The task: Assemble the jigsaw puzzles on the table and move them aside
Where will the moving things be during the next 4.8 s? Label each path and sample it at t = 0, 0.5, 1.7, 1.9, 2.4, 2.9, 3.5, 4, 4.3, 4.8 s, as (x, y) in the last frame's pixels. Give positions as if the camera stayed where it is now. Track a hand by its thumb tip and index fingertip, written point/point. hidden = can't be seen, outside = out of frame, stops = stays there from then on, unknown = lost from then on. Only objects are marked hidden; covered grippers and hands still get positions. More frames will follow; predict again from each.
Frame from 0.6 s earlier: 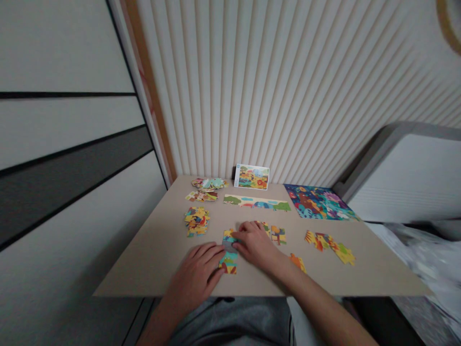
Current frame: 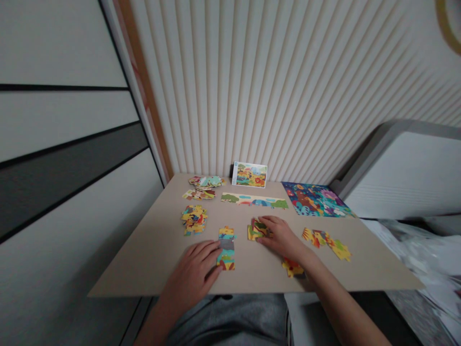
green and yellow puzzle piece with brown branch: (259, 227) (259, 227) (251, 222) (252, 223) (238, 254) (238, 241) (245, 251) (236, 248) (237, 252) (239, 256)
left hand: (219, 267)/(226, 251) (219, 267)/(225, 252) (220, 267)/(226, 252) (219, 267)/(226, 252) (229, 261)/(230, 242) (233, 244)/(228, 232) (242, 264)/(238, 236) (226, 247)/(226, 241) (229, 254)/(227, 246) (229, 254)/(228, 246)
right hand: (259, 240)/(256, 219) (262, 237)/(259, 218) (253, 233)/(250, 210) (255, 233)/(252, 210) (246, 269)/(235, 244) (256, 253)/(252, 238) (255, 253)/(251, 238) (250, 259)/(244, 247) (250, 259)/(243, 250) (275, 235)/(274, 221)

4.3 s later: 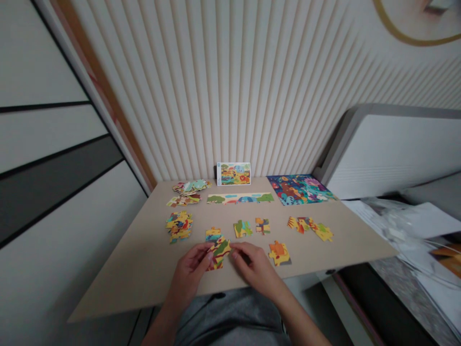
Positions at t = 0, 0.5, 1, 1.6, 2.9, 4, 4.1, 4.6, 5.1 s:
green and yellow puzzle piece with brown branch: (220, 250) (224, 253) (242, 249) (244, 247) (244, 247) (244, 247) (244, 247) (244, 246) (251, 242)
orange and yellow puzzle piece with tree trunk: (262, 226) (261, 222) (261, 223) (230, 198) (216, 209) stops
left hand: (214, 253)/(213, 246) (213, 253)/(214, 246) (239, 241)/(243, 241) (227, 200)/(229, 202) (210, 209)/(214, 206) stops
right hand: (235, 255)/(228, 248) (261, 228)/(260, 215) (263, 232)/(263, 220) (231, 202)/(232, 193) (216, 214)/(219, 214) (246, 215)/(240, 214) (252, 228)/(245, 226) (248, 259)/(249, 244) (257, 241)/(257, 237)

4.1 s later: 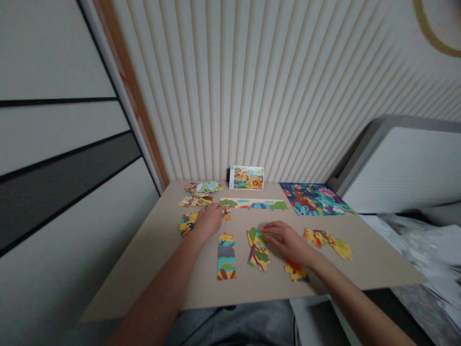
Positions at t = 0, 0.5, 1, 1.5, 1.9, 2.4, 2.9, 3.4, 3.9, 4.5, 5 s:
green and yellow puzzle piece with brown branch: (259, 257) (258, 257) (266, 252) (281, 230) (283, 231) stops
light green and yellow puzzle piece: (256, 237) (256, 237) (256, 237) (256, 237) (259, 235) (282, 220) (276, 228) (275, 229) (272, 231) stops
right hand: (268, 238)/(260, 235) (263, 271)/(263, 255) (274, 253)/(272, 248) (273, 232)/(272, 222) (262, 244)/(263, 229) (288, 213)/(287, 210) (279, 219)/(273, 212) (279, 220)/(273, 217) (277, 223)/(273, 215) (317, 239)/(324, 229) (321, 233)/(321, 228)

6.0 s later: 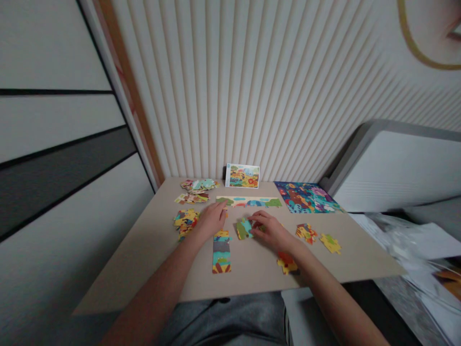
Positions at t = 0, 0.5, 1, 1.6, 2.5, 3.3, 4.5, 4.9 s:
teal and green puzzle piece: (244, 228) (240, 235) (240, 233) (244, 225) (222, 208) (224, 220) (238, 244) (238, 244)
left hand: (224, 211)/(229, 202) (236, 224)/(237, 218) (241, 245)/(241, 227) (243, 225)/(243, 217) (219, 203)/(217, 201) (220, 212)/(224, 208) (221, 229)/(223, 229) (221, 229)/(222, 229)
right hand: (252, 232)/(246, 221) (255, 213)/(250, 211) (276, 201)/(272, 199) (268, 207)/(264, 205) (231, 209)/(231, 210) (232, 219)/(229, 213) (228, 237)/(222, 229) (228, 235)/(223, 230)

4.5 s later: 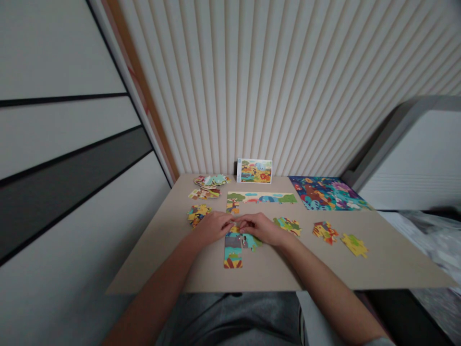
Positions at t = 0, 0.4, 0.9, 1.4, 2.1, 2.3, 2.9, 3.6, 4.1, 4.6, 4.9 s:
teal and green puzzle piece: (249, 240) (249, 240) (249, 238) (249, 234) (248, 233) (248, 233) (249, 235) (248, 233) (250, 230) (249, 219) (245, 216)
left hand: (232, 225)/(234, 225) (232, 224)/(234, 224) (234, 232)/(229, 234) (227, 223)/(222, 227) (231, 240)/(221, 233) stops
right hand: (239, 232)/(233, 225) (239, 231)/(234, 225) (238, 230)/(235, 226) (245, 245)/(240, 228) (245, 244)/(240, 228) (245, 244)/(239, 229) (254, 222)/(246, 219) (253, 245)/(246, 229) (251, 225)/(246, 220) (252, 214)/(246, 208) (250, 214)/(245, 205)

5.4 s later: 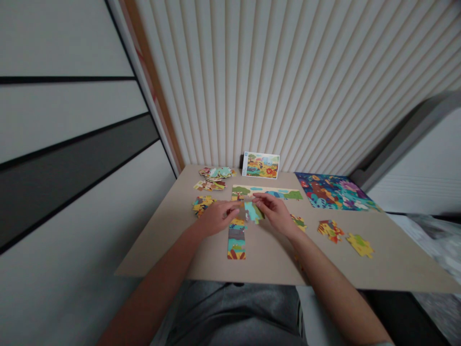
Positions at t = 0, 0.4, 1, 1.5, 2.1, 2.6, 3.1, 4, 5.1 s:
gray, blue and yellow puzzle piece: (237, 229) (237, 229) (237, 229) (237, 229) (238, 222) (238, 217) stops
teal corner puzzle piece with red leaves: (236, 250) (236, 250) (236, 250) (236, 249) (238, 241) (238, 234) stops
teal and green puzzle piece: (253, 210) (248, 218) (250, 195) (259, 192) (259, 192) (259, 192) (260, 192) (260, 198) (247, 203)
left hand: (238, 212)/(242, 205) (242, 214)/(243, 212) (227, 197)/(227, 196) (238, 240)/(238, 221) (238, 231)/(234, 215) (237, 223)/(233, 209) (236, 221)/(238, 210) (234, 211)/(241, 204) (243, 205)/(240, 206)
right hand: (257, 204)/(252, 196) (249, 209)/(244, 200) (260, 198)/(258, 192) (267, 194)/(266, 189) (268, 194)/(266, 189) (267, 195)/(265, 190) (268, 194)/(267, 190) (269, 192)/(267, 190) (257, 204)/(252, 197)

